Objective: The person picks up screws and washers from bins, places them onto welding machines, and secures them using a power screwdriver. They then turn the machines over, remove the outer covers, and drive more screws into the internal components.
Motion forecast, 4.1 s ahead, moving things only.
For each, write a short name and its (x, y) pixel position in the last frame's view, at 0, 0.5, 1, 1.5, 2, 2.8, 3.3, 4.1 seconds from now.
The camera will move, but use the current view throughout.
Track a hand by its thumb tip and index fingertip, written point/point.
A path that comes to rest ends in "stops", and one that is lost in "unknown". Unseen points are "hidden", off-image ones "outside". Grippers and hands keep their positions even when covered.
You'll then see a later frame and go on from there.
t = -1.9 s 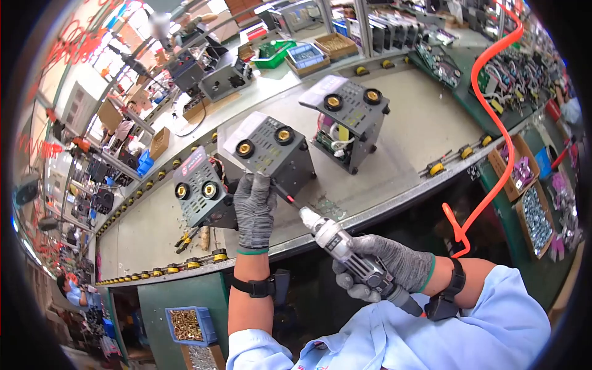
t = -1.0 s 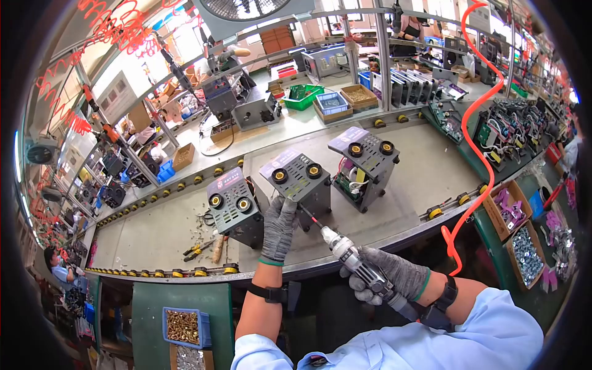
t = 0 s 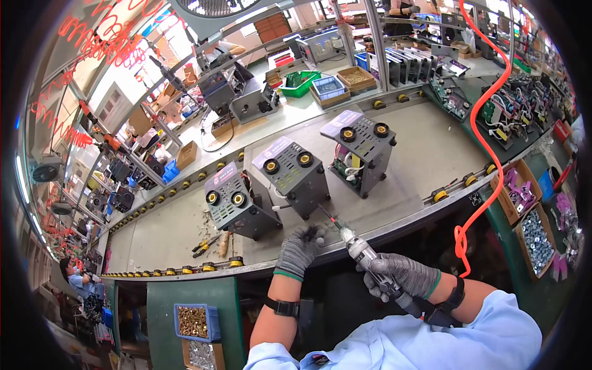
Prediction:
silver pneumatic screwdriver: (376, 270) (401, 262) (391, 266) (381, 271) (394, 263) (406, 242) (410, 241) (393, 224)
left hand: (308, 227)/(313, 225) (324, 208)/(331, 208) (321, 212)/(326, 211) (305, 211)/(315, 218) (320, 203)/(318, 214) (321, 170)/(323, 188) (320, 166)/(326, 187) (305, 146)/(295, 156)
right hand: (374, 263)/(363, 271) (400, 265)/(393, 269) (390, 272)/(383, 273) (378, 280)/(374, 277) (390, 274)/(384, 265) (415, 236)/(392, 258) (418, 235)/(395, 255) (394, 227)/(384, 236)

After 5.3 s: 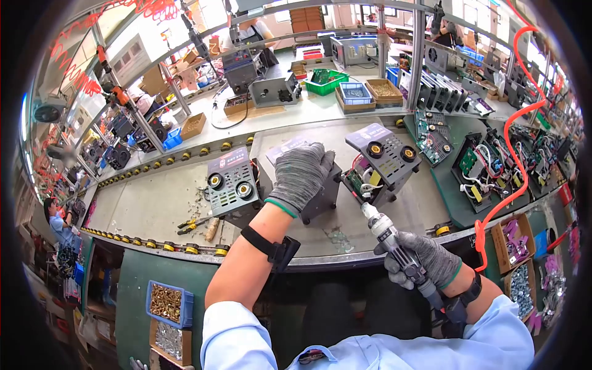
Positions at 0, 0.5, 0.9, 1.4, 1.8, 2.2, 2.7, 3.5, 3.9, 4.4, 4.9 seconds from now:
silver pneumatic screwdriver: (399, 251) (393, 249) (383, 251) (338, 292) (315, 306) (309, 310) (299, 309) (297, 301) (304, 298) (302, 290) (295, 295)
dark grey welding machine: (235, 188) (235, 188) (235, 188) (235, 188) (235, 188) (235, 188) (235, 188) (239, 194) (249, 199) stops
left hand: (330, 155)/(319, 159) (330, 154)/(317, 159) (330, 158)/(318, 153) (229, 249)/(233, 240) (238, 255)/(244, 244) (243, 251)/(252, 246) (238, 251)/(249, 256) (214, 214)/(219, 215) (236, 214)/(237, 215) stops
right hand: (404, 231)/(381, 251) (398, 230)/(374, 249) (394, 229)/(369, 246) (333, 300)/(333, 291) (310, 314)/(312, 306) (304, 314)/(304, 308) (294, 314)/(298, 310) (297, 305)/(297, 307) (299, 298)/(299, 304) (296, 292)/(294, 297) (293, 278)/(285, 298)

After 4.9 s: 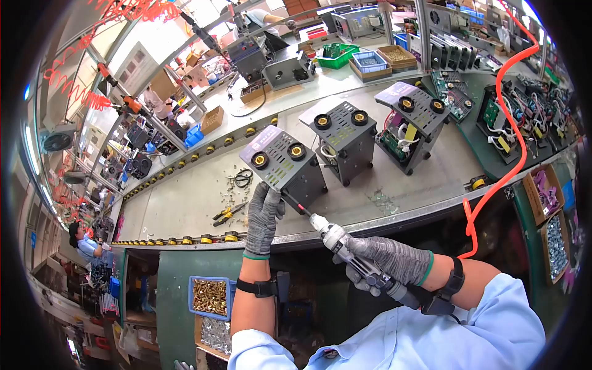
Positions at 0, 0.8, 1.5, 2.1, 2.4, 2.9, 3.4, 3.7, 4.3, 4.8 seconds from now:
silver pneumatic screwdriver: (354, 257) (346, 261) (360, 286) (412, 274) (406, 273) (388, 269) (384, 268) (392, 264) (390, 225) (387, 223)
left hand: (276, 187)/(280, 188) (274, 205)/(275, 195) (220, 365)/(216, 364) outside (193, 348)/(190, 343) (281, 213)/(293, 222) (288, 209)/(300, 222) (299, 199)/(308, 214) (303, 139)/(260, 124) (301, 146)/(264, 128)
right hand: (352, 238)/(342, 265) (352, 236)/(329, 265) (367, 258)/(345, 285) (415, 257)/(398, 275) (407, 259)/(395, 275) (393, 274)/(379, 277) (386, 273)/(375, 276) (402, 267)/(385, 275) (392, 212)/(384, 234) (388, 210)/(378, 232)

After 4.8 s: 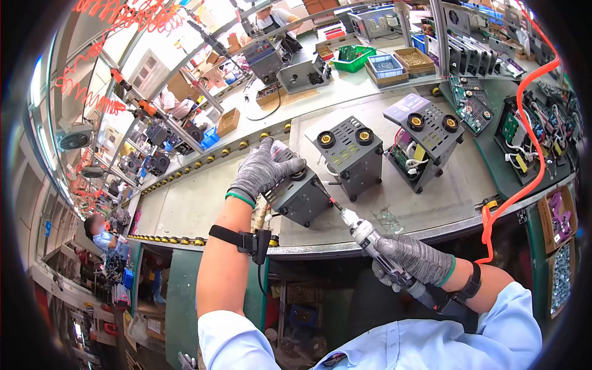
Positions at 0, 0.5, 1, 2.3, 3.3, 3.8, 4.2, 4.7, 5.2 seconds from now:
silver pneumatic screwdriver: (380, 253) (383, 249) (379, 255) (376, 259) (473, 268) (498, 229) (489, 209) (488, 211) (488, 216)
left hand: (303, 165)/(269, 142) (303, 165)/(270, 142) (302, 164)/(269, 142) (303, 165)/(271, 141) (295, 149)/(274, 157) (307, 230)/(293, 207) (310, 183)/(291, 160) (352, 122)/(331, 126) (357, 167)/(342, 156)
right hand: (380, 242)/(371, 260) (389, 220)/(368, 253) (380, 233)/(368, 256) (377, 226)/(362, 254) (485, 257)/(460, 261) (513, 219)/(486, 222) (496, 198)/(479, 203) stops

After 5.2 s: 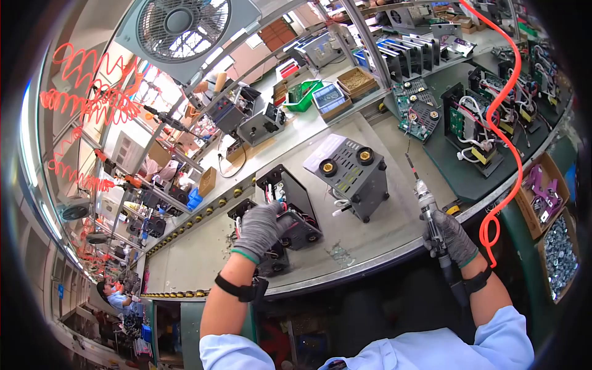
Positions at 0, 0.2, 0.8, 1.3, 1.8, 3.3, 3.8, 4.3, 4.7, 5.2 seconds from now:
silver pneumatic screwdriver: (436, 231) (436, 231) (438, 229) (451, 235) (435, 207) (435, 218) (444, 208) (448, 207) stops
dark grey welding machine: (352, 178) (352, 178) (372, 179) (379, 190) (366, 188) (360, 185) stops
handful of brass screws and washers: hidden hidden hidden hidden hidden hidden hidden (220, 340) (207, 340) (205, 340)
left hand: (291, 219)/(278, 211) (303, 157)/(299, 167) (369, 148)/(364, 160) (331, 165)/(316, 166) (314, 189)/(328, 197) (315, 241)/(308, 231) (214, 331)/(211, 332) (224, 341)/(221, 336) (203, 337)/(203, 334) (195, 335)/(198, 335)
right hand: (437, 211)/(424, 218) (437, 212)/(424, 220) (442, 208)/(427, 218) (456, 215)/(440, 218) (437, 190)/(421, 186) (442, 202)/(419, 201) (443, 194)/(430, 193) (449, 191)/(436, 190) stops

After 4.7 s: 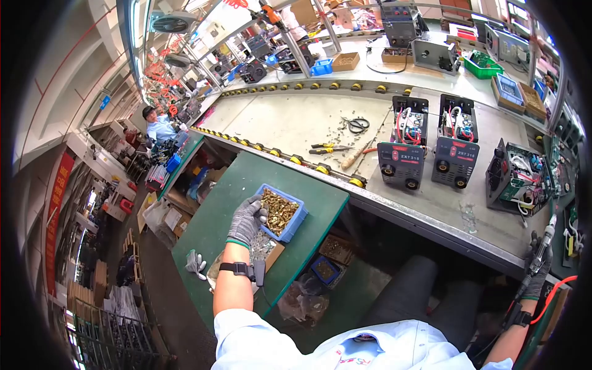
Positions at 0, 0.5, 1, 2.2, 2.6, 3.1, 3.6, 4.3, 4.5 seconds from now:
silver pneumatic screwdriver: (538, 255) (539, 256) (539, 255) (540, 255) (540, 256) (537, 258) (539, 298) (496, 314) (484, 305)
handful of brass screws and washers: (260, 208) (257, 206) (244, 210) (232, 247) (233, 250) hidden hidden (469, 209) (469, 209)
left hand: (259, 203)/(260, 198) (250, 195)/(252, 197) (232, 194)/(238, 200) (222, 233)/(232, 240) (230, 240)/(234, 240) (294, 227)/(297, 233) (483, 219)/(481, 209) (460, 201)/(458, 195) (463, 212)/(460, 203)
right hand: (547, 247)/(539, 238) (546, 247)/(540, 238) (545, 245)/(543, 239) (546, 243)/(540, 235) (548, 240)/(542, 234) (548, 244)/(538, 238) (548, 288)/(535, 281) (502, 315)/(487, 309) (489, 307)/(474, 302)

